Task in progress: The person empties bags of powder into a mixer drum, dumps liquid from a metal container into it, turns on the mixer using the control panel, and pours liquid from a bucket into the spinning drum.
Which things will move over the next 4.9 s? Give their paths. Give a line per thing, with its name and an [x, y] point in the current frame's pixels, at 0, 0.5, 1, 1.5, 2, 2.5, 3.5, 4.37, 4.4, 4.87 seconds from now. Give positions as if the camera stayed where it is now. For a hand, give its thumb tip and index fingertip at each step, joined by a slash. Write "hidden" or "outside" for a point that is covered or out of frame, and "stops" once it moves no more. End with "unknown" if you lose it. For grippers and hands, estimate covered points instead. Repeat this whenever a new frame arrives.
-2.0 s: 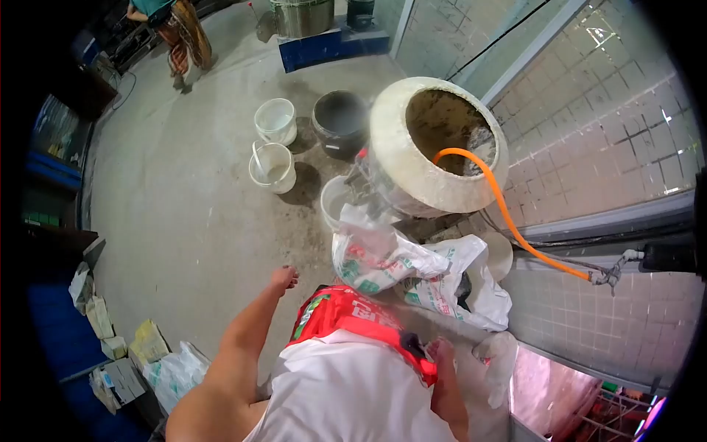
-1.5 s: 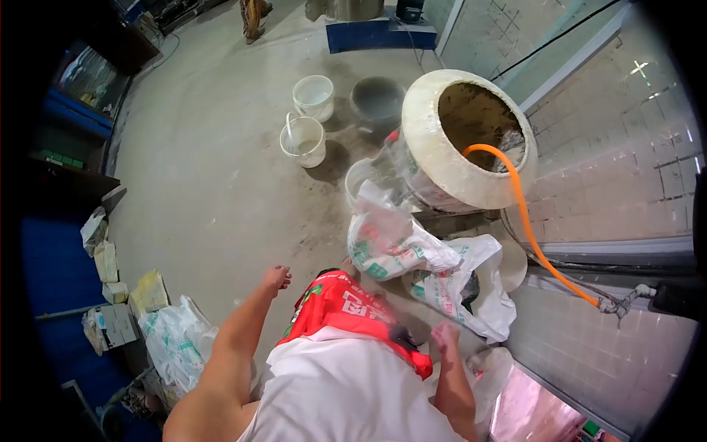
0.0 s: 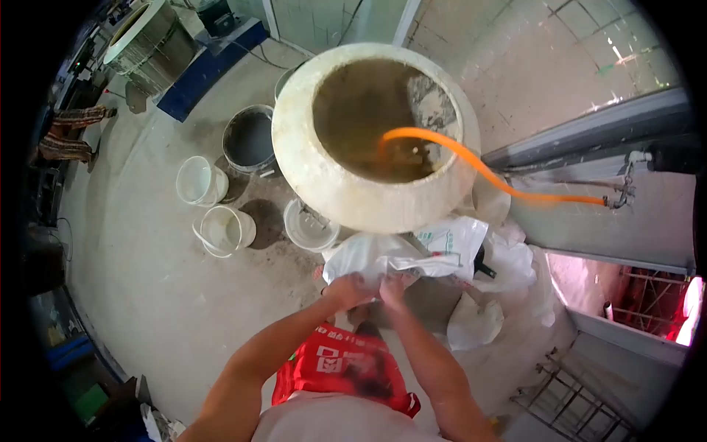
white woven sack of pale powder: [373, 263] [373, 279] [378, 283] [373, 276] [371, 273] [368, 278] [370, 269] [367, 275] [367, 274] [374, 271]
left hand: [375, 290]/[363, 284] [365, 251]/[359, 245] [319, 306]/[322, 307] [323, 277]/[322, 259] [314, 258]/[328, 261] [312, 260]/[325, 263] [308, 252]/[303, 256] [315, 262]/[312, 256] [319, 257]/[310, 252] [338, 244]/[344, 248]
right hand: [381, 277]/[386, 278] [403, 315]/[406, 306] [425, 309]/[426, 297] [442, 282]/[452, 276] [433, 273]/[429, 268] [433, 282]/[422, 283] [440, 274]/[450, 273] [423, 281]/[429, 276] [422, 276]/[426, 271] [431, 258]/[433, 255]

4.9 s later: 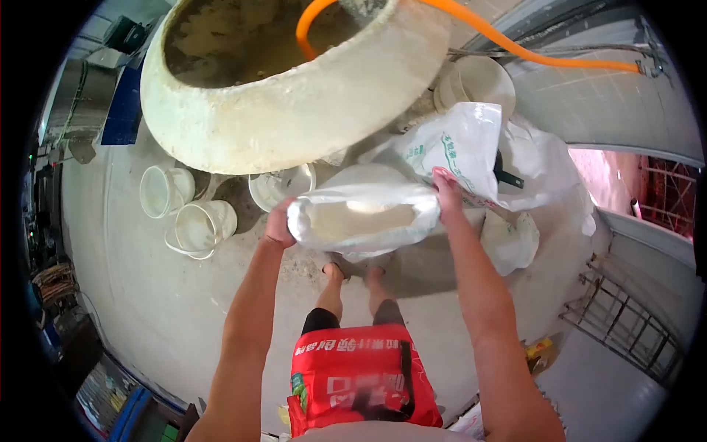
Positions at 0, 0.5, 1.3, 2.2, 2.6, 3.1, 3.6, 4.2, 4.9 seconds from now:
left hand: [296, 198]/[309, 200] [300, 237]/[306, 232] [307, 193]/[314, 194] [301, 220]/[297, 219] [304, 212]/[307, 207] [228, 325]/[230, 323] [226, 320]/[229, 313] [190, 259]/[194, 260] [184, 236]/[185, 240]
right hand: [433, 179]/[435, 175] [427, 234]/[418, 226] [433, 178]/[424, 182] [419, 216]/[422, 212] [431, 180]/[428, 178] [474, 309]/[472, 310] [471, 261]/[470, 268] [443, 313]/[445, 316] [432, 294]/[435, 285]

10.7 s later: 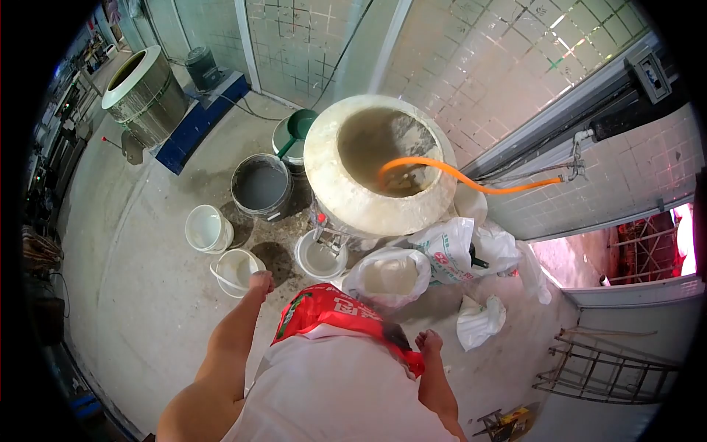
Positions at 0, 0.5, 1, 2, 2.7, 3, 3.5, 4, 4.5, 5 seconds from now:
left hand: [271, 273]/[269, 276] [270, 270]/[270, 273] [270, 274]/[269, 277] [270, 300]/[271, 301] [275, 294]/[276, 294] [270, 327]/[270, 327] [266, 316]/[267, 316] [268, 320]/[268, 320] [268, 329]/[269, 330] [271, 330]/[272, 330]

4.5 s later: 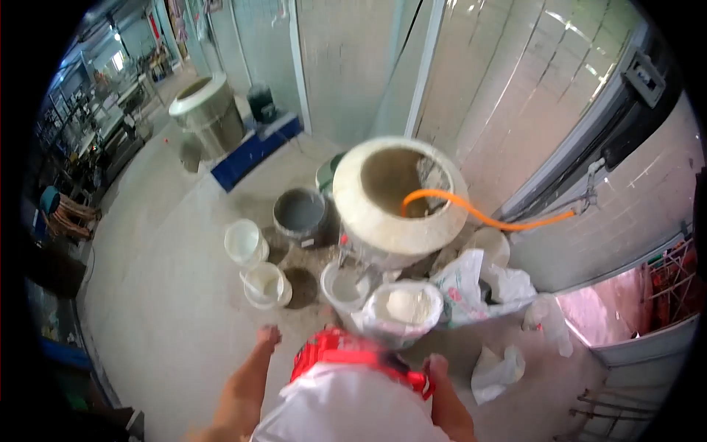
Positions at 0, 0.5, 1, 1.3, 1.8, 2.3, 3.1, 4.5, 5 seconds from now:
left hand: [276, 326]/[276, 327] [278, 328]/[279, 329] [279, 328]/[280, 330] [278, 331]/[278, 331] [280, 330]/[280, 330] [278, 330]/[279, 331] [278, 331]/[279, 332] [275, 302]/[277, 304] [296, 258]/[297, 261]

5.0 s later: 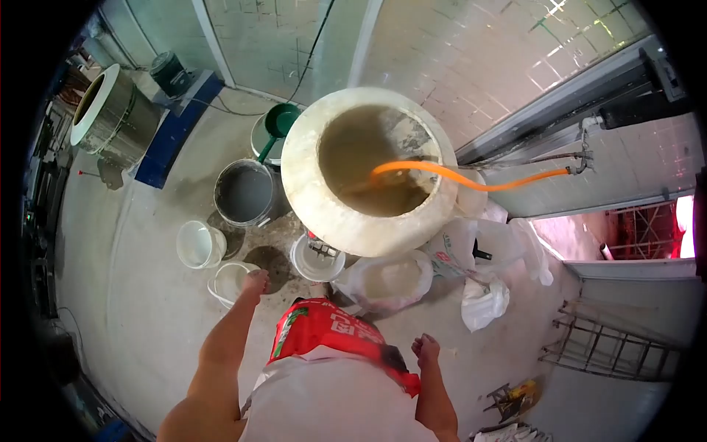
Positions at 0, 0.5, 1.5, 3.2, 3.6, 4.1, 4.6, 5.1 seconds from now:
left hand: [264, 271]/[266, 273] [270, 276]/[266, 279] [504, 344]/[508, 358] [461, 381]/[476, 385] [306, 346]/[309, 348] [307, 363]/[306, 365] [538, 368]/[542, 356] [572, 438]/[580, 427]
right hand: [425, 336]/[423, 333] [418, 323]/[419, 318] [443, 337]/[435, 332] [449, 342]/[442, 340] [441, 337]/[441, 340] [450, 325]/[450, 330] [447, 327]/[447, 328] [440, 347]/[443, 344]

